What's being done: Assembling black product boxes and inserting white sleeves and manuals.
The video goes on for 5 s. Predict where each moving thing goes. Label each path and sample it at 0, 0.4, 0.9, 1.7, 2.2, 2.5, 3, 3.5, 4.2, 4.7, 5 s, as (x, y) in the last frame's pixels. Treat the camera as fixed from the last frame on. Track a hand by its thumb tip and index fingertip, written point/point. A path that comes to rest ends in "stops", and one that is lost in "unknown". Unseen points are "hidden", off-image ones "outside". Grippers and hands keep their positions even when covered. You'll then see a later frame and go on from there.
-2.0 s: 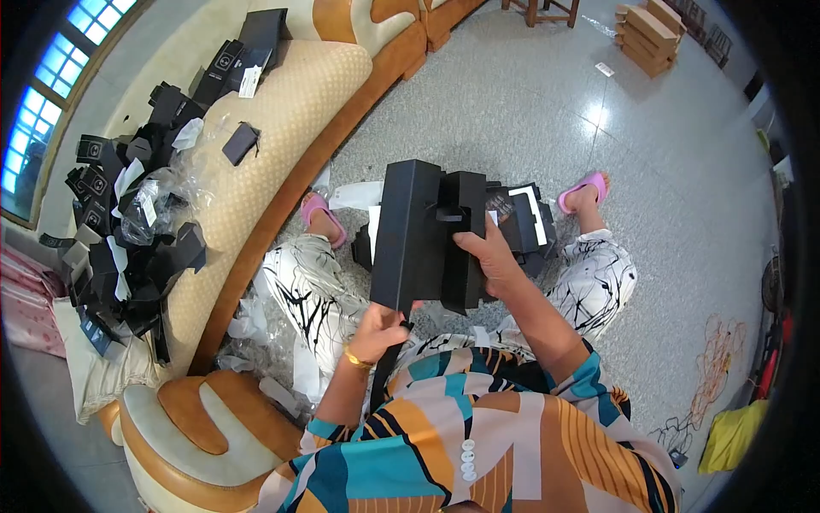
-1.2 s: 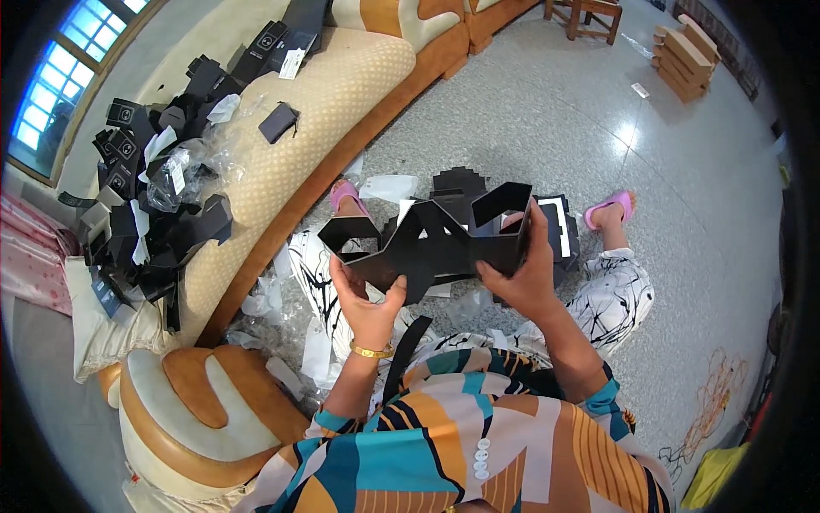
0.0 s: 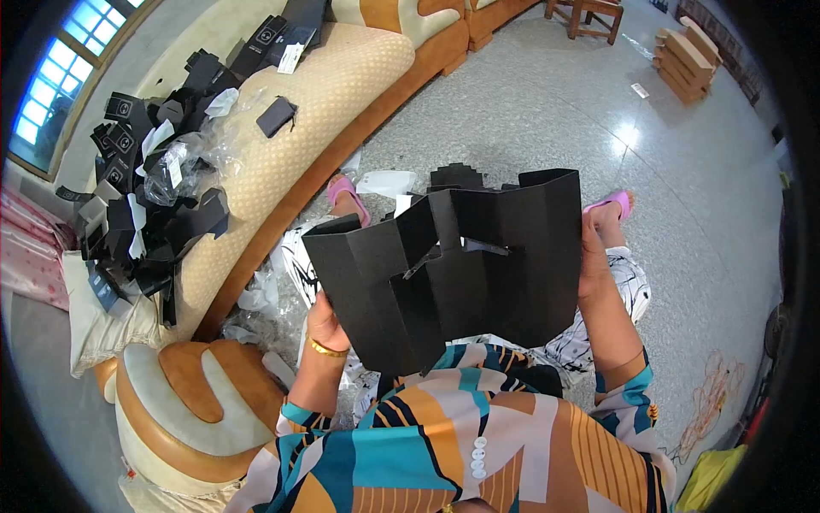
black rectangular cardboard insert with slots: (448, 269) (453, 278) (466, 218) (463, 235) (428, 201) (422, 199) (425, 180) (431, 184) (450, 204) (453, 236) (476, 225)
left hand: (317, 289)/(351, 258) (315, 285)/(299, 271) (323, 243)/(317, 238) (333, 274)/(383, 262) (380, 274)/(370, 257) (382, 285)/(361, 259) (388, 265)/(329, 246) (316, 240)/(327, 233) (356, 236)/(357, 230) (377, 248)/(374, 247) (407, 239)/(405, 240)
right hand: (584, 213)/(544, 209) (604, 242)/(581, 224) (592, 223)/(599, 217) (576, 235)/(580, 237) (520, 239)/(513, 212) (528, 216)/(524, 201) (541, 210)/(545, 202) (567, 200)/(559, 203) (556, 227)/(548, 222) (533, 239)/(534, 249) (549, 226)/(554, 237)

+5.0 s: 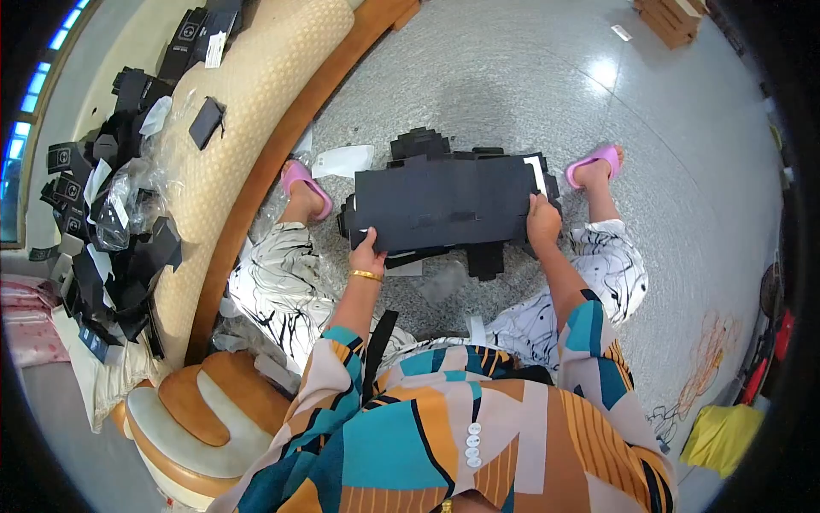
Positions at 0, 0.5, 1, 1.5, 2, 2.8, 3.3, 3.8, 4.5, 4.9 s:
black cross-shaped unfolded box: (150, 259) (150, 259) (150, 259) (150, 259) (150, 259) (150, 259) (142, 265) (142, 300) (334, 292) (270, 293)
left hand: (370, 227)/(368, 227) (384, 234)/(378, 239) (403, 214)/(378, 191) (453, 233)/(447, 191) (449, 237)/(440, 195) (183, 252)/(200, 252) (171, 247)/(181, 250) (230, 264)/(238, 277) (412, 383)/(412, 345) (238, 281)/(267, 243)
right hand: (530, 195)/(536, 205) (523, 195)/(530, 203) (515, 197)/(520, 181) (483, 230)/(482, 189) (482, 234)/(480, 192) (493, 225)/(490, 219) (488, 228)/(486, 224) (398, 232)/(394, 234) (391, 256)/(363, 210) (455, 265)/(387, 230)

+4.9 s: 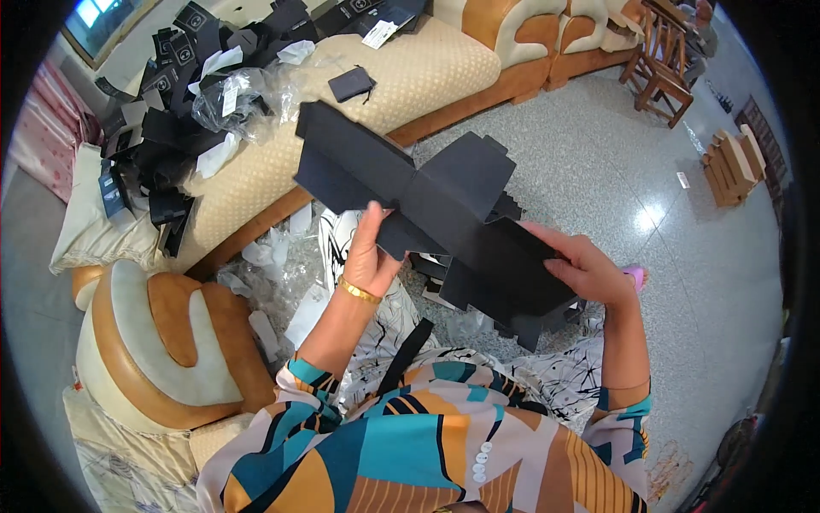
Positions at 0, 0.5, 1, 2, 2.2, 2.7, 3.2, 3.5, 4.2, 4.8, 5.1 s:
black cross-shaped unfolded box: (438, 215) (491, 255) (445, 203) (520, 242) (508, 254) (497, 265) (494, 263) (499, 256) (493, 264) stops
left hand: (370, 205)/(401, 195) (397, 221)/(410, 219) (367, 181)/(396, 171) (452, 218)/(460, 221) (449, 238)/(452, 241) (453, 262)/(450, 270) (444, 261)/(440, 257) (461, 251)/(458, 237) (463, 220)/(463, 218) (483, 261)/(499, 237) (479, 270)/(490, 235)
right hand: (551, 269)/(525, 223) (565, 271)/(549, 246) (613, 243)/(604, 238) (581, 271)/(579, 270) (566, 281)/(566, 281) (551, 299)/(551, 301) (556, 301)/(554, 304) (569, 296)/(576, 293) (513, 294)/(511, 275) (512, 296)/(509, 277) (510, 302)/(509, 282)

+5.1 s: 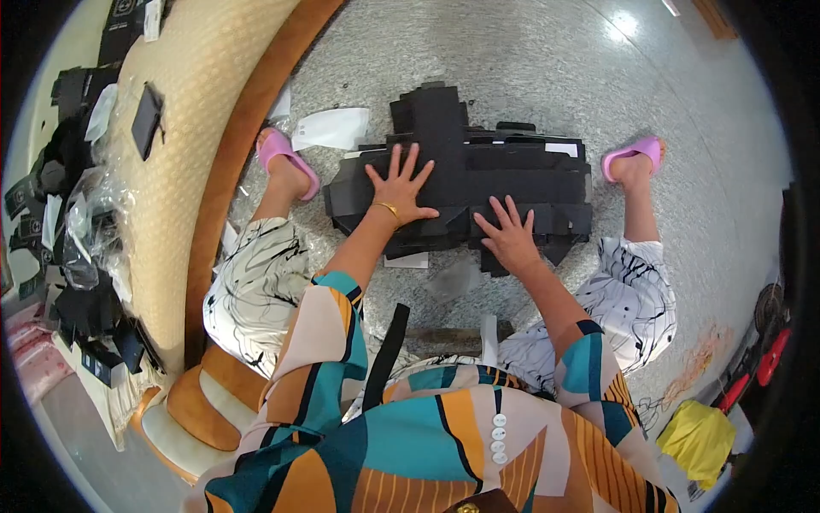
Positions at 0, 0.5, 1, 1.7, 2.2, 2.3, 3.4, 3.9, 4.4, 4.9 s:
left hand: (435, 216)/(431, 163) (429, 226)/(417, 172) (427, 216)/(418, 174) (384, 173)/(352, 151) (379, 247)/(400, 229) (358, 269)/(378, 247) (397, 300)/(428, 315) (427, 295)/(445, 278) (413, 282)/(425, 270) (436, 277)/(446, 266)
right hand: (488, 240)/(479, 215) (494, 232)/(516, 191) (500, 232)/(526, 192) (502, 211)/(522, 171) (423, 233)/(421, 194) (410, 252)/(414, 206) (354, 438)/(349, 418) (472, 253)/(467, 225) (644, 283)/(647, 264) (593, 380)/(598, 375)

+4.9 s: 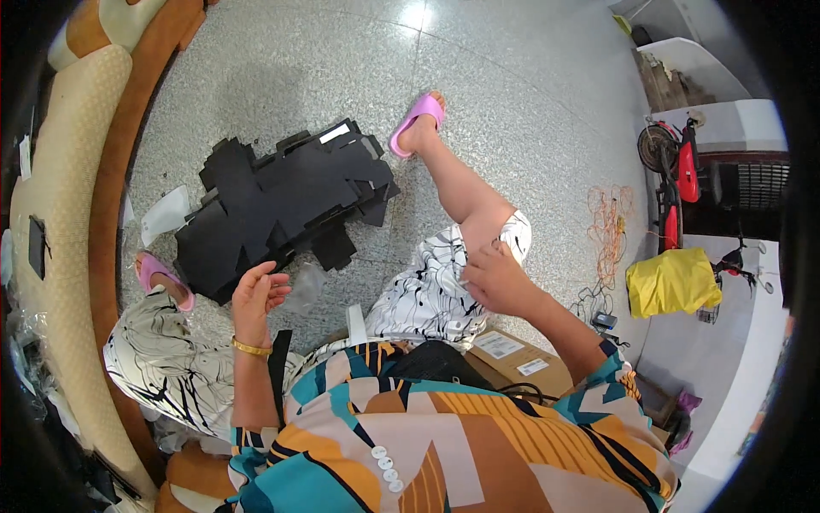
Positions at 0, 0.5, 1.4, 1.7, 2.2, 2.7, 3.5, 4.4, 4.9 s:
left hand: (264, 276)/(271, 264) (265, 278)/(271, 268) (254, 284)/(260, 273) (255, 287)/(261, 276) (254, 288)/(258, 277) (257, 286)/(262, 275) (260, 285)/(264, 274) (272, 293)/(282, 287) (289, 297)/(284, 295)
right hand: (474, 288)/(475, 280) (460, 193)/(463, 185) (455, 207)/(458, 190) (445, 193)/(449, 171) (459, 190)/(470, 165) (469, 169)/(460, 161) (493, 179)/(489, 171) (267, 260)/(252, 272) (288, 250)/(265, 264)

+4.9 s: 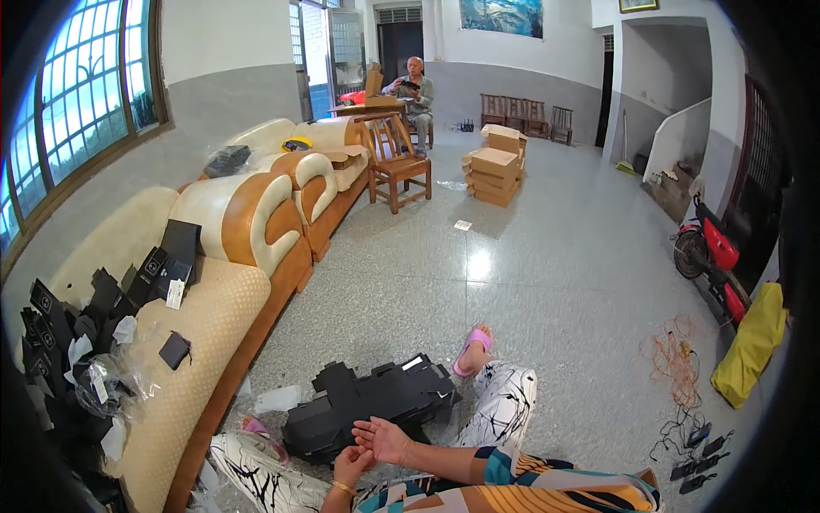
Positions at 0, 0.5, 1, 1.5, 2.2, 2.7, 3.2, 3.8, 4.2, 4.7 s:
left hand: (369, 451)/(366, 451) (363, 454)/(359, 448) (369, 457)/(360, 445) (372, 458)/(362, 447) (372, 459)/(365, 449) (370, 461)/(367, 450) (371, 463)/(367, 451) (369, 462)/(364, 450) (372, 461)/(366, 450) (380, 464)/(377, 454)
right hand: (372, 420)/(356, 425) (346, 444)/(338, 446) (347, 447)/(339, 449) (346, 449)/(340, 451) (346, 452)/(340, 453) (346, 459)/(339, 459) (346, 460)/(339, 460) (343, 462)/(338, 462) (345, 457)/(339, 459) (352, 442)/(356, 451)

